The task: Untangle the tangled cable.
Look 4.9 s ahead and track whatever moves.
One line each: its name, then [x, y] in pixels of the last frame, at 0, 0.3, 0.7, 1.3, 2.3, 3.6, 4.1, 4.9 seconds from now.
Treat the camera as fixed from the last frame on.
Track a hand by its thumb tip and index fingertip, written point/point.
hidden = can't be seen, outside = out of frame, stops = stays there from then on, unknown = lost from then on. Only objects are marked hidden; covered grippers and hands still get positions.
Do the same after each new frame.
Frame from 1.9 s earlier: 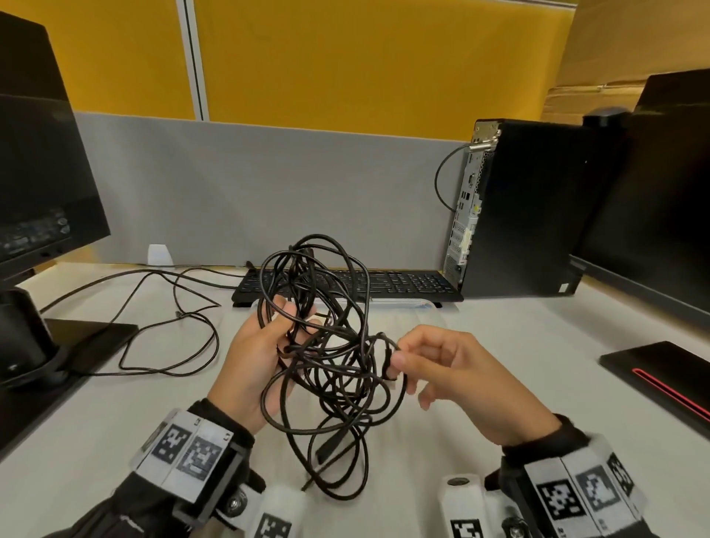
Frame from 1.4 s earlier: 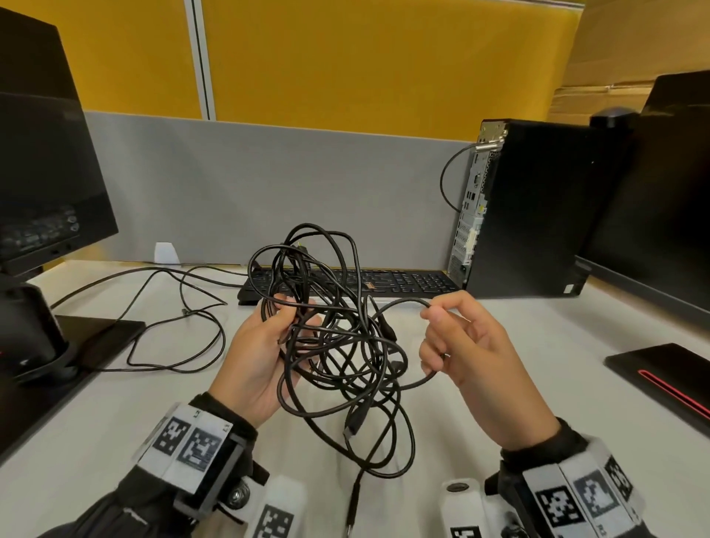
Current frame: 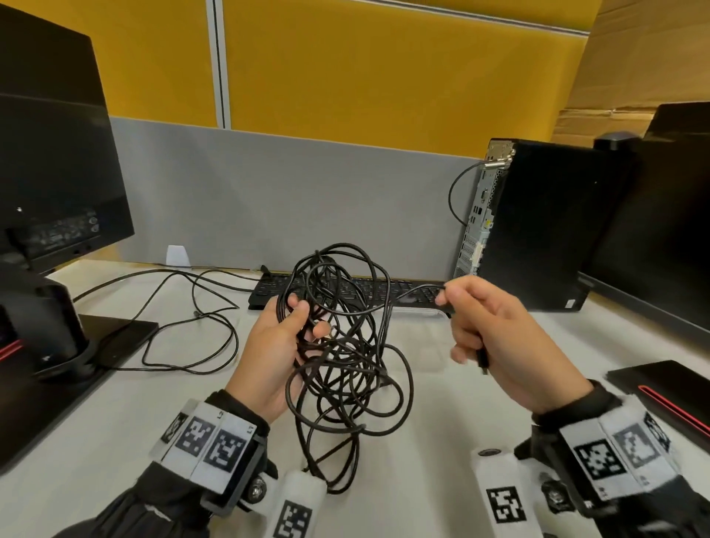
tangled bundle of black cables: [339, 349] [342, 353] [348, 353] [346, 351] [342, 361] [420, 408] [400, 434] [357, 422]
left hand: [306, 302]/[301, 304] [310, 301]/[317, 299] [314, 300]/[315, 298] [308, 297]/[305, 299] [311, 300]/[313, 298] [276, 288]/[274, 297] [402, 373]/[400, 338] [343, 320]/[351, 337]
right hand: [447, 289]/[438, 307] [381, 344]/[384, 362] [407, 294]/[408, 309] [369, 305]/[377, 318] [369, 318]/[356, 288] [405, 332]/[449, 335] [371, 349]/[372, 362] [351, 333]/[376, 343]

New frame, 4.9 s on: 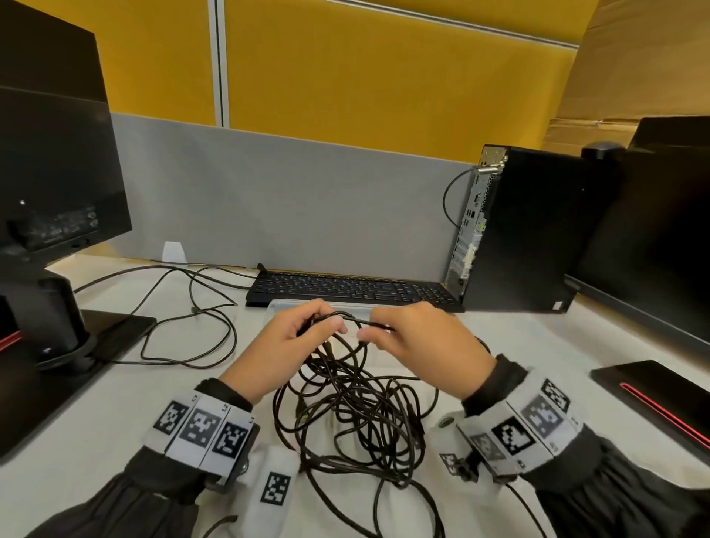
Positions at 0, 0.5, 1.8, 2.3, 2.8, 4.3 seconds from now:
tangled bundle of black cables: [355, 413] [350, 412] [336, 405] [345, 379] [353, 367] [345, 387]
left hand: [342, 315]/[350, 332] [329, 311]/[339, 328] [309, 282]/[302, 313] [331, 323]/[338, 301] [317, 300]/[328, 290] [312, 279]/[324, 284]
right hand: [351, 327]/[373, 338] [488, 276]/[495, 308] [341, 376]/[338, 369] [369, 336]/[360, 326] [381, 344]/[392, 352] [335, 275]/[321, 272]

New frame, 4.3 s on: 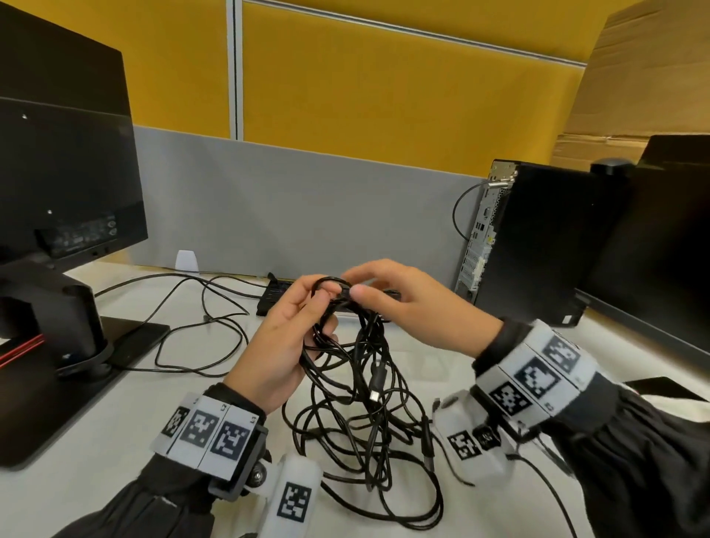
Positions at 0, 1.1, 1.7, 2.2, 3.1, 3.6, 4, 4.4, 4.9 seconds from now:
tangled bundle of black cables: [362, 399] [332, 412] [329, 413] [335, 411] [338, 411] [353, 409] [354, 408] [352, 410] [336, 392]
left hand: [331, 291]/[342, 296] [305, 290]/[319, 309] [305, 290]/[317, 310] [308, 289]/[319, 311] [302, 280]/[335, 301] [313, 349]/[349, 296] [311, 362]/[356, 312] [314, 349]/[342, 319] [290, 335]/[298, 304]
right hand: [352, 287]/[338, 284] [409, 205]/[444, 247] [358, 298]/[347, 273] [364, 311]/[372, 324] [422, 306]/[422, 285] [350, 270]/[333, 269] [343, 262]/[335, 277] [334, 290]/[324, 287] [358, 383]/[359, 401]

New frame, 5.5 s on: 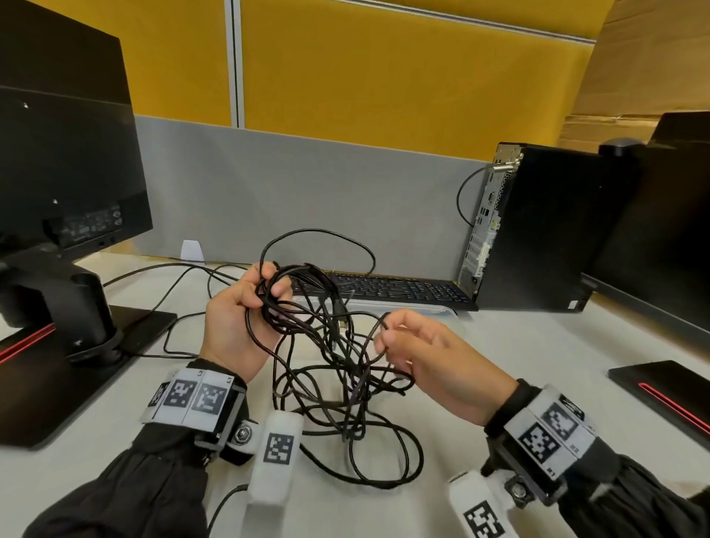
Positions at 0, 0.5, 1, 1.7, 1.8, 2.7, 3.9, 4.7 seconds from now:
tangled bundle of black cables: [333, 357] [328, 342] [333, 338] [303, 341] [300, 337] [306, 349] [302, 344] [294, 344]
left hand: [264, 306]/[268, 278] [245, 295]/[242, 269] [256, 290]/[255, 267] [253, 270]/[234, 253] [247, 268]/[228, 251] [267, 275]/[250, 247] [251, 280]/[243, 245] [242, 274]/[225, 253]
right hand: [378, 334]/[385, 335] [449, 284]/[450, 306] [523, 260]/[515, 279] [489, 245]/[491, 283] [558, 250]/[560, 282] [339, 363]/[333, 350] [382, 302]/[388, 329] [579, 281]/[573, 297]

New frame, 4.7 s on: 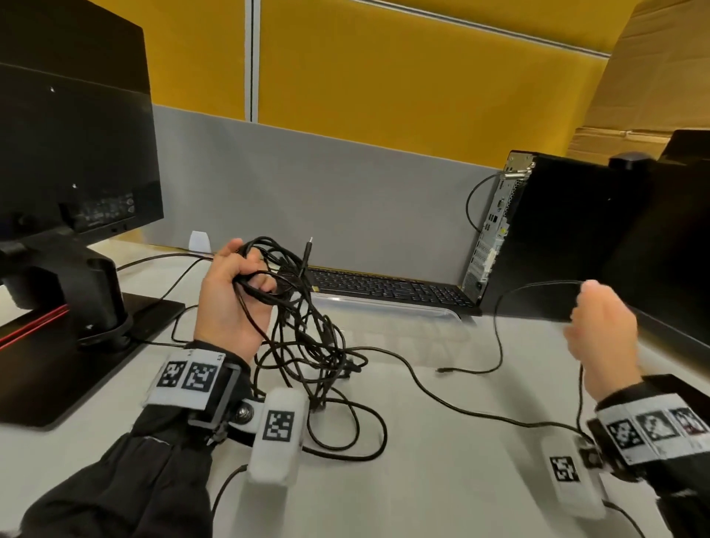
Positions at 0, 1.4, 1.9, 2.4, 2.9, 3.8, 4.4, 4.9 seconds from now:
tangled bundle of black cables: [305, 338] [399, 373] [388, 396] [386, 398] [412, 397] [425, 400] [413, 394] [411, 371]
left hand: [257, 267]/[242, 245] [309, 261]/[316, 264] [383, 313]/[386, 338] [375, 309]/[380, 339] [288, 259]/[289, 264] [256, 232]/[284, 216] [358, 278]/[368, 263] [402, 369]/[418, 375]
right hand: [588, 290]/[581, 305] [448, 338]/[443, 331] [434, 352]/[420, 332] [430, 346]/[414, 336] [453, 353]/[463, 349] [418, 310]/[414, 292] [409, 258]/[419, 283] [547, 109]/[525, 132]

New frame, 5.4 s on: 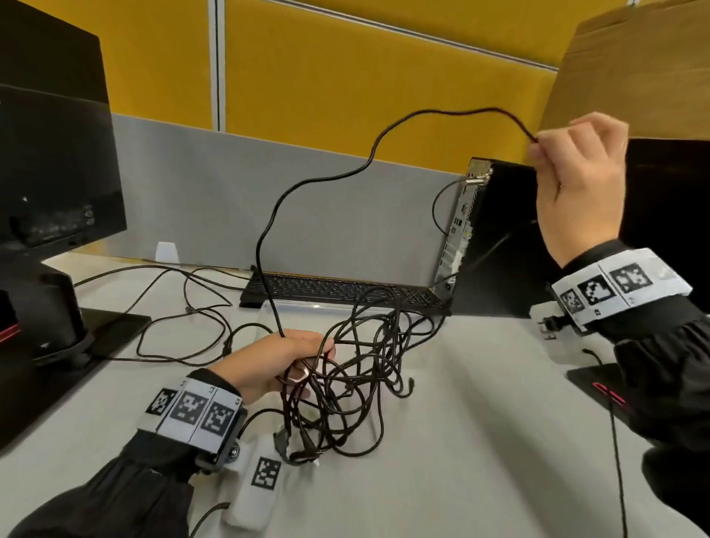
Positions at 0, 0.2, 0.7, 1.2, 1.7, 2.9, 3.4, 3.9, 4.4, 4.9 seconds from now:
tangled bundle of black cables: [344, 375] [342, 370] [337, 372] [338, 354] [335, 373] [347, 348] [349, 356] [357, 355] [339, 353] [324, 368]
left hand: [333, 340]/[338, 358] [327, 338]/[334, 355] [331, 336]/[339, 354] [322, 321]/[331, 339] [334, 324]/[336, 348] [305, 309]/[316, 325] [308, 314]/[312, 332] [312, 319]/[315, 338] [302, 310]/[307, 331] [307, 313]/[316, 321]
right hand: [546, 138]/[537, 148] [509, 207]/[519, 216] [386, 315]/[380, 318] [478, 254]/[467, 263] [527, 259]/[516, 269] [442, 277]/[434, 293] [486, 268]/[482, 285] [493, 261]/[498, 263] [490, 246]/[486, 264] [454, 313]/[455, 312]

